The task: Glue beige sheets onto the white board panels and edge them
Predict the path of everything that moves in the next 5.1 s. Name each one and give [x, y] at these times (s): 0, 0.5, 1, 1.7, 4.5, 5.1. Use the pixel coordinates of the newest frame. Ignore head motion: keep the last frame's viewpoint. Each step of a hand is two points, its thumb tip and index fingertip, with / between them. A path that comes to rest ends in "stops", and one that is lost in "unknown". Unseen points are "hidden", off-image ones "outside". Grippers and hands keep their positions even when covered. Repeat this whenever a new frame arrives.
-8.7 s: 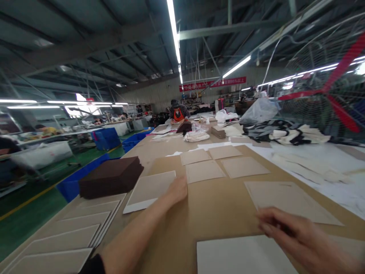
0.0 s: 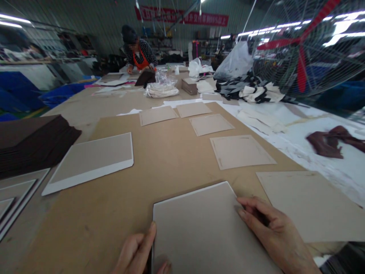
beige sheet: [205, 236] [204, 237] [201, 233] [209, 235] [82, 172] [82, 172]
white board panel: [205, 240] [205, 240] [205, 240] [213, 246] [80, 178] [80, 178]
beige sheet: [159, 116] [159, 116] [159, 116] [159, 116] [158, 114] [169, 135]
right hand: [241, 208]/[237, 204] [239, 211]/[235, 203] [229, 244]/[212, 231] [228, 191]/[226, 187] unknown

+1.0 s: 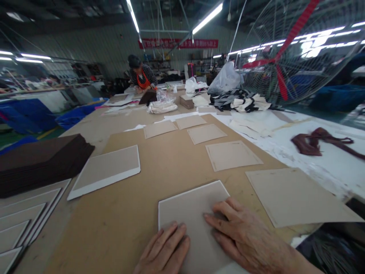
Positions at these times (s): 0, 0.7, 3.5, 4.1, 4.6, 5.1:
beige sheet: [198, 225] [206, 227] [100, 179] stops
white board panel: [201, 232] [210, 235] [97, 185] stops
beige sheet: [160, 129] [160, 129] [161, 127] [170, 145] [171, 151] [175, 144]
left hand: [178, 261]/[187, 241] [186, 273]/[186, 244] [163, 136]/[160, 131] [176, 155]/[167, 151] [178, 161]/[174, 159] [153, 153]/[156, 161]
right hand: [221, 230]/[207, 220] [220, 189]/[220, 186] unknown

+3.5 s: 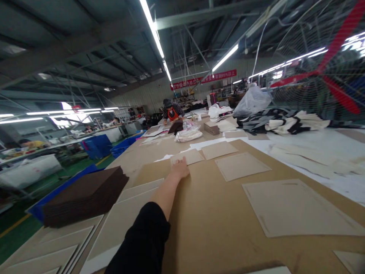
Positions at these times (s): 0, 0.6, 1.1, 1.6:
beige sheet: [187, 158] [198, 182] [202, 195] [233, 255]
left hand: [190, 168]/[186, 161] [205, 195]/[194, 187] [208, 205]/[203, 200] [178, 214]/[182, 222]

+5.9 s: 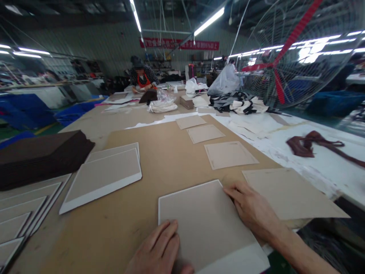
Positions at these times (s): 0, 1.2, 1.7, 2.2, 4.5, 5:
beige sheet: [202, 225] [210, 234] [118, 185] [100, 187] [105, 184] [105, 184]
white board panel: [205, 232] [211, 240] [118, 194] [99, 194] [106, 190] [106, 190]
beige sheet: [291, 192] [291, 192] [291, 192] [291, 192] [279, 190] [277, 190]
left hand: [183, 262]/[178, 239] [163, 246]/[156, 216] [74, 206]/[77, 191] [83, 192]/[73, 186] unknown
right hand: [234, 196]/[222, 194] [240, 178]/[241, 179] unknown

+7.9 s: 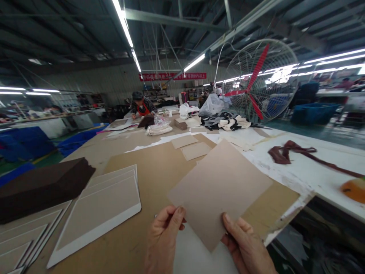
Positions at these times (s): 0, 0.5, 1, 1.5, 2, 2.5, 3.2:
beige sheet: [220, 192] [201, 233] [199, 250] [195, 237] [189, 234] [190, 231] [187, 230]
left hand: [182, 207]/[183, 219] [157, 230]/[154, 251] [162, 250]/[159, 240] [161, 240]/[162, 232] [161, 237]/[161, 226] [159, 239]/[159, 226] [158, 235]/[155, 217]
right hand: [226, 214]/[215, 212] [238, 208]/[230, 198] [234, 232]/[230, 223] [219, 215]/[219, 210] [219, 217]/[219, 211] [218, 214]/[217, 211] [219, 216]/[215, 212]

